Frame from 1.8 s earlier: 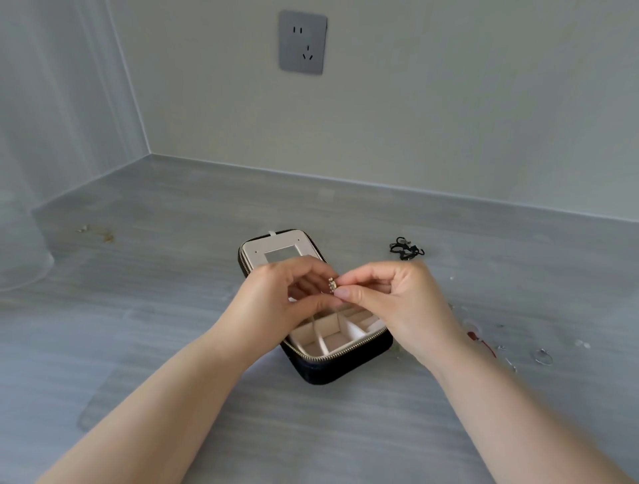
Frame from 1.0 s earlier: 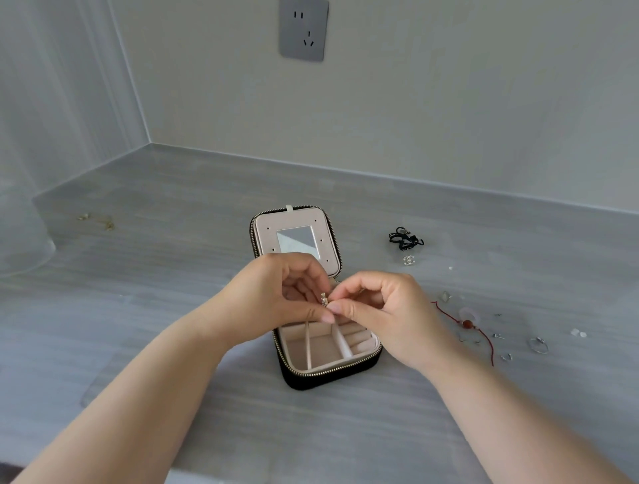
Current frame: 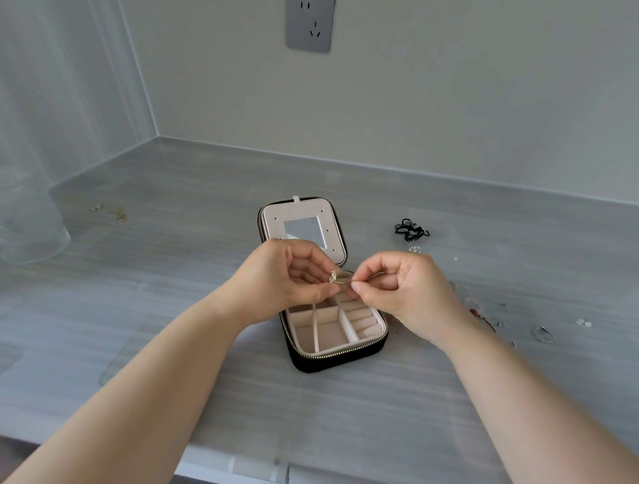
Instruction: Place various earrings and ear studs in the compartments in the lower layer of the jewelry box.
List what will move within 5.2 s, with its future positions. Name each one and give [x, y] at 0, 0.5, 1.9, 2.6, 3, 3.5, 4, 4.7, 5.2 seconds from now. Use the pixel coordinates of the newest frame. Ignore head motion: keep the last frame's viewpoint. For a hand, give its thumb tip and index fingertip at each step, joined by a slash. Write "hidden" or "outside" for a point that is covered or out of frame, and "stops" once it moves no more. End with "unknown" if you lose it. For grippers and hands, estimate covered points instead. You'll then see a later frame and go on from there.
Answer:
black jewelry box with pink lining: [323, 294] [323, 294] [319, 261] [320, 280] [319, 281] [323, 280] [329, 281] [330, 283] [333, 289]
gold openwork rose earring: [333, 277] [338, 298] [302, 237] [302, 244] [303, 241] [308, 251] hidden hidden [315, 268]
left hand: [340, 296]/[337, 279] [340, 316]/[340, 297] [301, 237]/[300, 229] [304, 248]/[304, 244] [304, 246]/[300, 243] [311, 255]/[312, 245] [310, 259]/[316, 247] [308, 260]/[314, 252] [313, 265]/[314, 260]
right hand: [349, 287]/[352, 285] [329, 199]/[332, 198] [332, 199]/[332, 203] [337, 205]/[348, 201] [335, 204]/[347, 199] [331, 234]/[323, 229] [318, 246]/[317, 239] [313, 256]/[307, 250] [311, 262]/[307, 258]

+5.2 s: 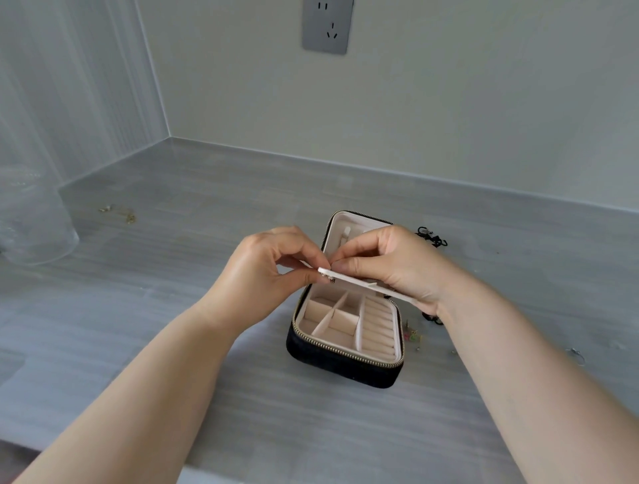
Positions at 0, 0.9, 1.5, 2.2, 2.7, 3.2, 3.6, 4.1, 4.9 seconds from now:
black jewelry box with pink lining: [349, 302] [356, 287] [357, 300] stops
gold openwork rose earring: [330, 279] [322, 264] [322, 264] [322, 264] [326, 256] [331, 248] [331, 244] [359, 297] [446, 248]
left hand: [328, 276]/[330, 272] [355, 300]/[298, 194] [343, 308]/[320, 196] [345, 323]/[328, 198] [350, 330]/[331, 205] [336, 257]/[321, 243] [331, 258]/[326, 247] [343, 326]/[341, 305] [342, 342]/[348, 317]
right hand: [327, 272]/[322, 268] [415, 274]/[425, 282] [419, 297]/[420, 283] [355, 273]/[360, 277] [330, 297]/[329, 297] [331, 254]/[342, 253] [326, 258]/[325, 239] [356, 306]/[345, 291] [433, 251]/[445, 242]

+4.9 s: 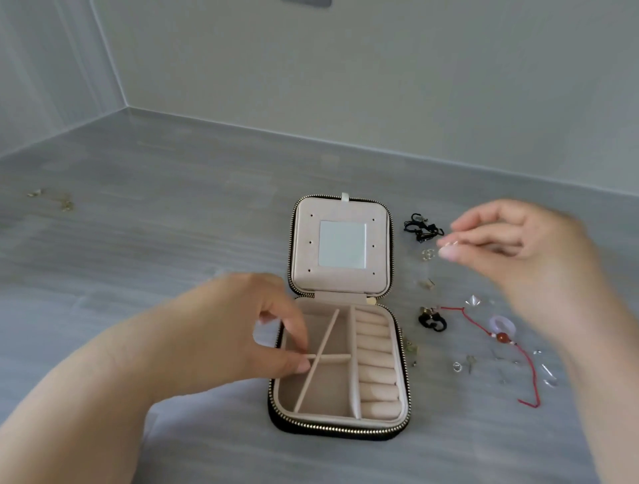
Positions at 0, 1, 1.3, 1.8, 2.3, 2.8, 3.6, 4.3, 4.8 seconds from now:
gold openwork rose earring: [451, 244] hidden hidden hidden hidden hidden [379, 260] [346, 208] [368, 190]
left hand: [324, 366]/[332, 332] [324, 352]/[370, 303] [338, 338]/[355, 312] [344, 334]/[357, 300] [340, 329]/[354, 299] [350, 276]/[357, 287] [330, 275]/[332, 279] [342, 322]/[342, 324] [340, 324]/[342, 325]
right hand: [436, 247]/[450, 236] [473, 264]/[475, 265] [420, 272]/[422, 276] [427, 281]/[421, 278] [410, 276]/[406, 278] [350, 276]/[346, 278] [358, 272]/[350, 236] [339, 216]/[335, 207] [364, 195]/[359, 185]

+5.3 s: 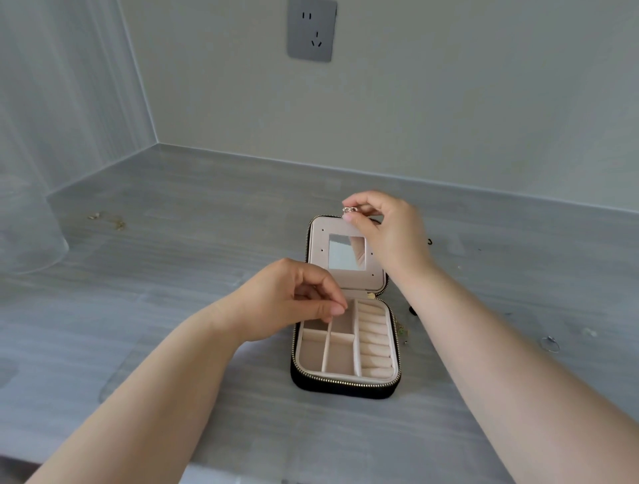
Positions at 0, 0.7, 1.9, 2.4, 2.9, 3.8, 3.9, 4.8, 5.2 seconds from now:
black jewelry box with pink lining: [346, 305] [351, 293] [346, 309] [346, 309] [344, 308] [345, 302] [345, 302] stops
gold openwork rose earring: [350, 210] [368, 233] [326, 264] [326, 266] [328, 260] hidden hidden hidden hidden
left hand: [342, 312]/[344, 310] [320, 264]/[323, 263] [319, 259]/[321, 260] [313, 253]/[314, 258] [313, 256]/[312, 258] [316, 285]/[319, 280] [316, 286]/[321, 281] [321, 290]/[331, 287] [318, 286]/[328, 289]
right hand: [347, 212]/[342, 206] [357, 230]/[362, 226] [332, 261]/[328, 257] [330, 263]/[329, 258] [329, 255]/[354, 232] [343, 276]/[352, 293] [344, 282]/[351, 295] [336, 280]/[351, 295] [332, 278]/[348, 297]

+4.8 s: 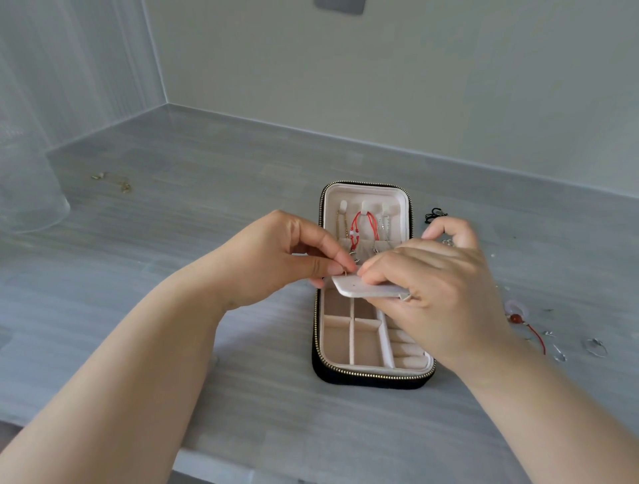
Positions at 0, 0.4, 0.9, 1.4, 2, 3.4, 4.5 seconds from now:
left hand: [347, 272]/[360, 269] [345, 268]/[355, 272] [347, 279]/[349, 273] [352, 276]/[348, 275] [339, 252]/[344, 233] [336, 278]/[352, 242] [345, 280]/[349, 229]

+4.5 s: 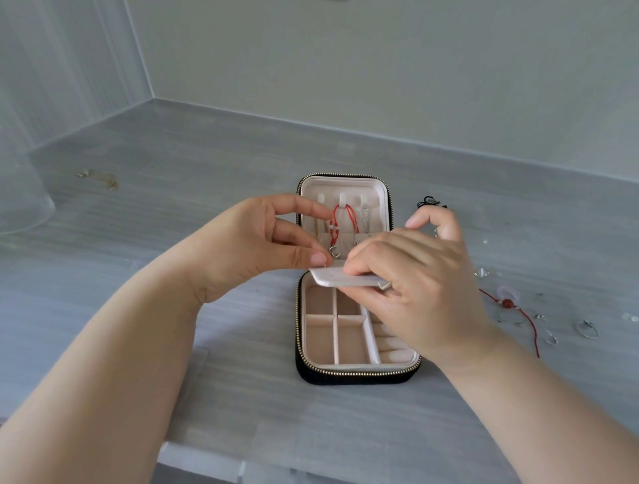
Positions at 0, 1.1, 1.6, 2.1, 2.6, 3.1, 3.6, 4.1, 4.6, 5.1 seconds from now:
black jewelry box with pink lining: [351, 279] [351, 283] [359, 273] [360, 269] [342, 278] [331, 256] [331, 275] [340, 273] [340, 272] [350, 274]
gold openwork rose earring: hidden hidden hidden [325, 258] [317, 227] [305, 217] stops
small gold stud earring: hidden hidden hidden [438, 257] [435, 257] [444, 260] [452, 263] [461, 266] stops
left hand: [334, 270]/[338, 219] [326, 302]/[335, 253] [341, 261]/[350, 243] [339, 270]/[335, 247] [321, 230]/[327, 224] [323, 227]/[312, 205] [343, 274]/[307, 185] [349, 285]/[308, 168] [351, 280]/[314, 172] [379, 295]/[383, 246]
right hand: [343, 246]/[363, 269] [325, 251]/[357, 261] [328, 252]/[362, 252] [467, 216]/[467, 228] [423, 254]/[430, 247] [435, 269]/[443, 264] [487, 240]/[498, 238] [463, 257]/[463, 255] [491, 276]/[497, 272] [463, 256]/[456, 247]

